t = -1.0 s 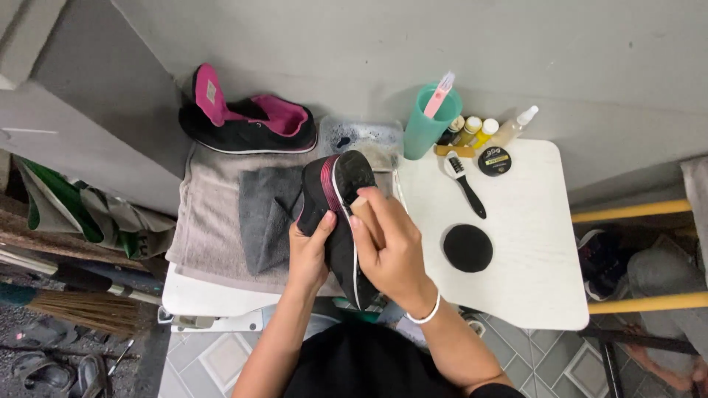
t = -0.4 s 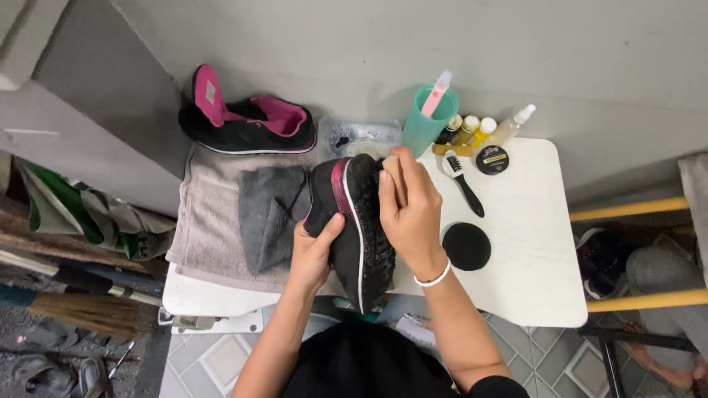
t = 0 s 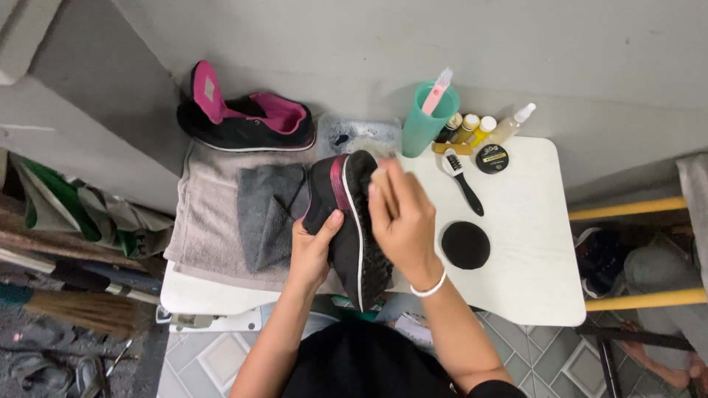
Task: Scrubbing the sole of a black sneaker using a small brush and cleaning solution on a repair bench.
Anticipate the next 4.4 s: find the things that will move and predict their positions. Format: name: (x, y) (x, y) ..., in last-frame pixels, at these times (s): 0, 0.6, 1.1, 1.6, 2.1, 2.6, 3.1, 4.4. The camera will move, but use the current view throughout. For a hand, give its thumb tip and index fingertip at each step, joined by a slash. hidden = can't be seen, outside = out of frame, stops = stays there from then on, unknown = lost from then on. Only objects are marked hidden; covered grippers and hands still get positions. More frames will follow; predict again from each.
black sneaker with pink heel trim: (352, 227) (343, 216) (340, 215) (344, 223) (341, 218) (353, 230) (356, 233) (343, 248)
wooden block brush with black bristles: (384, 190) (371, 227) (379, 190) (381, 197) (364, 197) (389, 188) (403, 187) (376, 227)
left hand: (342, 205)/(345, 204) (334, 194)/(335, 197) (315, 186)/(320, 194) (325, 187)/(327, 199) (328, 190)/(330, 198) (348, 201)/(345, 208) (344, 206)/(342, 216) (343, 212)/(335, 222)
right hand: (375, 184)/(382, 158) (358, 222)/(362, 198) (370, 184)/(379, 155) (373, 190)/(377, 164) (358, 188)/(359, 164) (382, 180)/(384, 155) (397, 176)/(402, 153) (364, 217)/(368, 192)

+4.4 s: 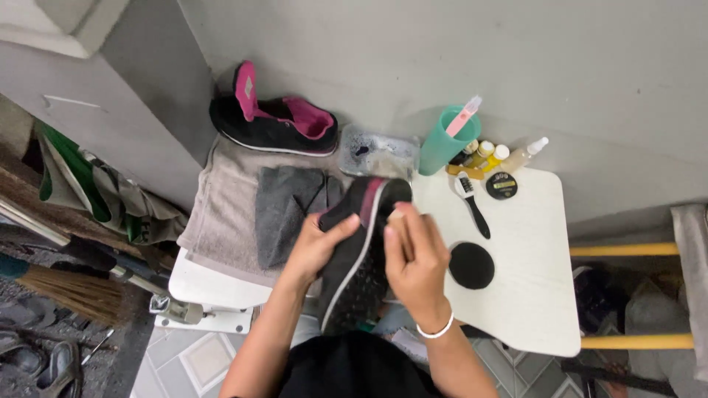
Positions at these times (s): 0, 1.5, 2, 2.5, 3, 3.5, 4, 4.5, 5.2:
black sneaker with pink heel trim: (358, 252) (358, 223) (406, 231) (414, 224) (331, 225) (267, 234) (205, 238) (208, 239) (256, 243)
wooden block brush with black bristles: (400, 233) (393, 256) (477, 239) (544, 232) (525, 255) (506, 258) stops
dark gray cloth: (288, 210) (288, 210) (288, 210) (288, 210) (288, 210) (288, 210) (297, 217) (298, 218) (341, 231)
left hand: (363, 218)/(353, 227) (349, 181)/(343, 200) (408, 186)/(400, 211) (411, 175)/(403, 197) (302, 202)/(309, 207) (239, 226)/(257, 206) (173, 228)/(195, 211) (170, 230)/(192, 214) (227, 234)/(245, 215)
right hand: (391, 222)/(397, 199) (365, 261)/(365, 238) (434, 253)/(449, 221) (515, 229)/(517, 202) (528, 243)/(528, 242) (513, 254)/(508, 248) (323, 250)/(339, 232) (346, 252)/(352, 248) (384, 235)/(389, 220)

